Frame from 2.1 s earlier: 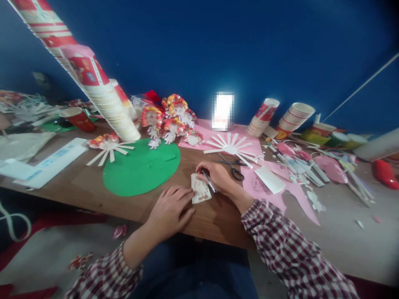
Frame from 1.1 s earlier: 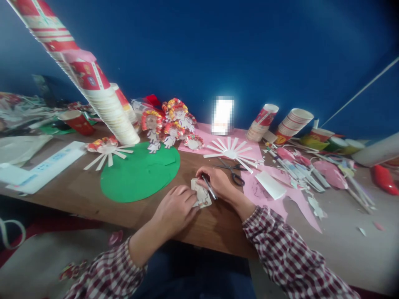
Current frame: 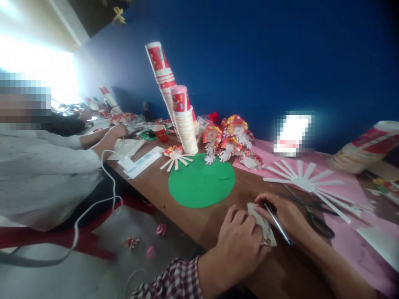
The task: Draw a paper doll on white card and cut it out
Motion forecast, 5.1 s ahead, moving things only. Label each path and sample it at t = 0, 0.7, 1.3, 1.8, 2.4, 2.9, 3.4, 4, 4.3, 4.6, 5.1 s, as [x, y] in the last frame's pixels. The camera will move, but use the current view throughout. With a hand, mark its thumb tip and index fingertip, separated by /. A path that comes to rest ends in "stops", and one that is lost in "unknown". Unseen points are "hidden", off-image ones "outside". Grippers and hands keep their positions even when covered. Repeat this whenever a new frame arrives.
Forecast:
black and clear pen: [277, 223] [274, 221] [286, 192] [279, 196] [277, 196] [277, 197] [275, 197] [276, 194] stops
left hand: [271, 248]/[260, 233] [268, 249]/[262, 229] [266, 247]/[262, 227] [266, 248]/[261, 226] [267, 248]/[262, 226] [266, 247]/[262, 224] stops
right hand: [256, 206]/[256, 204] [257, 206]/[255, 202] [264, 193]/[259, 197] [258, 198]/[262, 205] [257, 199]/[259, 206] [256, 200]/[259, 206] [255, 201]/[257, 206] [256, 199]/[259, 205] stops

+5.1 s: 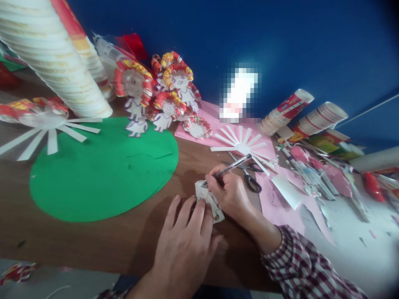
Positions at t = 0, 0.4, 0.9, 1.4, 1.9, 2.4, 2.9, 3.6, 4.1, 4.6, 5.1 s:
black and clear pen: [229, 169] [231, 169] [232, 166] [232, 166] [239, 166] [255, 163] [292, 196] [242, 209] [240, 228] [267, 210] [232, 238]
small white card: [210, 202] [210, 202] [210, 202] [210, 202] [210, 202] [206, 205] [209, 207] [206, 211] [204, 212] [210, 211] [204, 209]
paper doll template: [210, 200] [210, 200] [210, 200] [210, 200] [210, 200] [206, 204] [209, 205] [207, 209] [204, 209] [210, 209] [207, 209]
left hand: [216, 229]/[212, 207] [217, 228]/[211, 207] [216, 228]/[212, 209] [218, 230]/[214, 217] [215, 213]/[209, 214] [208, 203]/[214, 202] [210, 204]/[216, 204] [205, 198]/[211, 204] stops
right hand: [208, 176]/[210, 183] [208, 175]/[210, 182] [213, 172]/[214, 178] [223, 164]/[221, 172] [232, 160]/[230, 170] [248, 154]/[243, 167] [289, 191]/[274, 192] [214, 211]/[213, 208] [212, 217]/[210, 215] [238, 193]/[229, 191] [233, 224]/[211, 208]

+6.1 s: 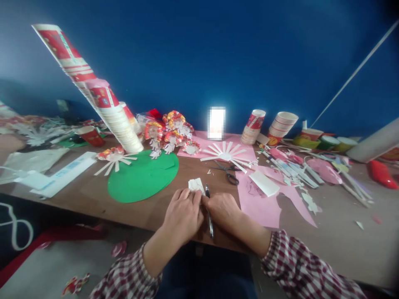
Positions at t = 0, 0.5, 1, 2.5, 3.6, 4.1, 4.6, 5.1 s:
black and clear pen: [209, 213] [229, 191] [199, 170] stops
left hand: [200, 207]/[202, 194] [199, 211]/[200, 200] [199, 215]/[199, 195] [200, 220]/[199, 197] stops
right hand: [209, 203]/[203, 198] [218, 182]/[209, 175] [187, 178]/[188, 182] [189, 179]/[192, 183] stops

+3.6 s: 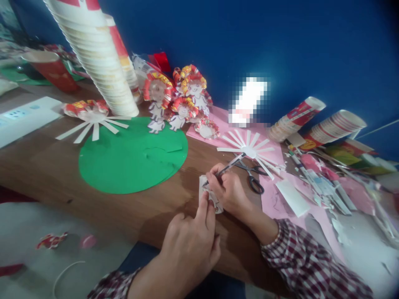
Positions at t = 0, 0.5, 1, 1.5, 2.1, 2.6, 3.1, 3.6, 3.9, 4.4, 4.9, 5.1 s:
black and clear pen: [225, 169] [224, 170] [224, 171] [223, 171] [222, 173] [221, 174] [220, 174] [221, 174] [220, 175] stops
right hand: [209, 174]/[210, 180] [207, 175]/[209, 180] [207, 176]/[209, 181] [206, 176]/[208, 182] [204, 179]/[207, 184] [204, 180]/[206, 185] [203, 182]/[206, 187] [204, 181]/[206, 187] [203, 183]/[206, 189] stops

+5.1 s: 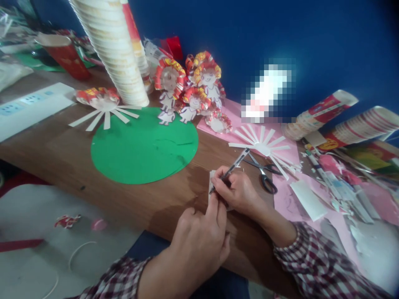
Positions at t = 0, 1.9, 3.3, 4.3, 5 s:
black and clear pen: [230, 171] [322, 248] [239, 236] [232, 231] [231, 231]
right hand: [213, 178]/[216, 186] [280, 239]/[265, 225] [233, 220]/[225, 206] [227, 215]/[219, 204] [227, 215]/[218, 205]

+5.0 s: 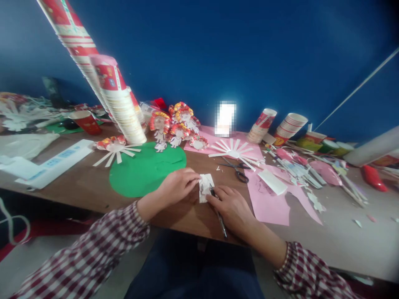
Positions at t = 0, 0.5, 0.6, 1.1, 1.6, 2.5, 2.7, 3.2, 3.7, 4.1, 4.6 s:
black and clear pen: [219, 213] [219, 214] [219, 213] [218, 213] [219, 214] [223, 204] [217, 208] [216, 208] stops
left hand: [199, 181]/[203, 181] [207, 182]/[209, 178] [207, 182]/[208, 177] [207, 182]/[209, 177] [206, 182]/[209, 177] [206, 182]/[209, 177] [206, 182]/[209, 177] [206, 182]/[208, 178] [202, 170]/[207, 172] [202, 179]/[206, 181] [205, 185]/[206, 184]
right hand: [213, 203]/[207, 198] [214, 203]/[206, 196] [214, 203]/[206, 196] [215, 203]/[206, 196] [214, 203]/[207, 196] [221, 196]/[210, 188] [215, 198]/[205, 192] stops

